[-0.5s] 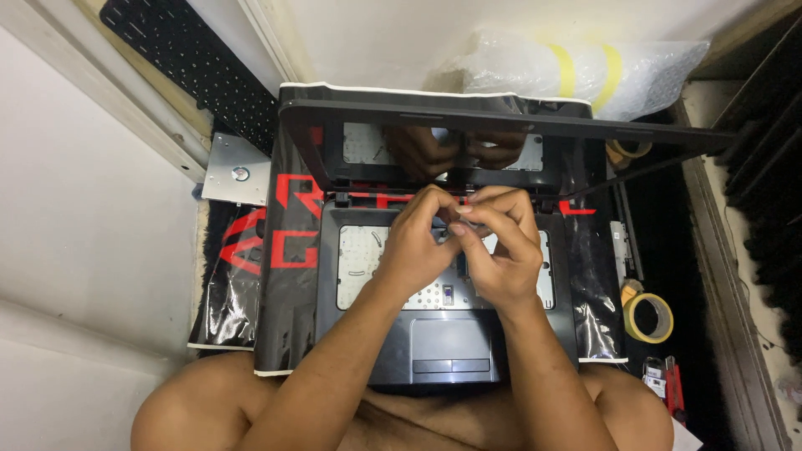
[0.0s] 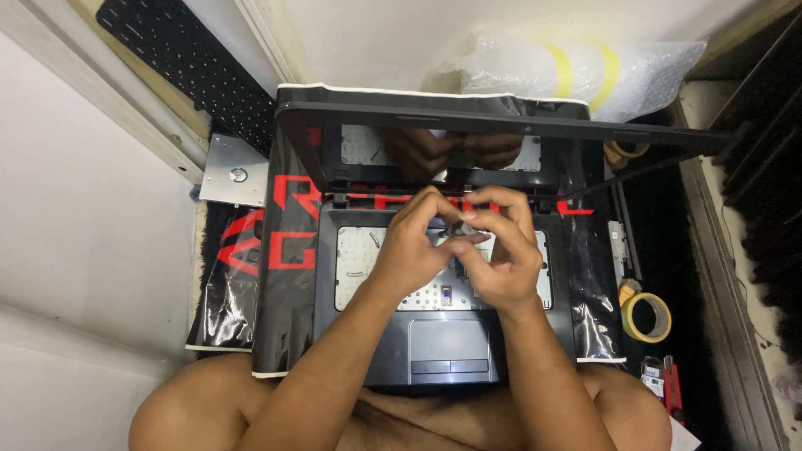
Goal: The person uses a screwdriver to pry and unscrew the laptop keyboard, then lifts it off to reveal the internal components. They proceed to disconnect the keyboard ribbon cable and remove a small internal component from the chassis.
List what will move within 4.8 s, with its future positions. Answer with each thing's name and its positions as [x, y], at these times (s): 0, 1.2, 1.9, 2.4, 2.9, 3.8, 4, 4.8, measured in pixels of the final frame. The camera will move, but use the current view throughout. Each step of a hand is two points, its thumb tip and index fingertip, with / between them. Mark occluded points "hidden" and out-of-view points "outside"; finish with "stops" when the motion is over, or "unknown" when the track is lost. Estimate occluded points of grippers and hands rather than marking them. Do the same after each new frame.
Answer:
black and silver precision screwdriver: [466, 225] [468, 223] [483, 216] [517, 220] [522, 246] [555, 309] stops
left hand: [479, 243]/[462, 219] [469, 235]/[468, 220] [387, 260]/[392, 250] [410, 263]/[418, 248] [439, 276]/[442, 271] [407, 306]/[413, 303] [411, 307]/[413, 304] [411, 301]/[407, 299]
right hand: [453, 238]/[463, 215] [471, 227]/[468, 207] [477, 217]/[499, 189] [528, 226]/[570, 191] [544, 247]/[590, 212] [586, 307]/[610, 273] stops

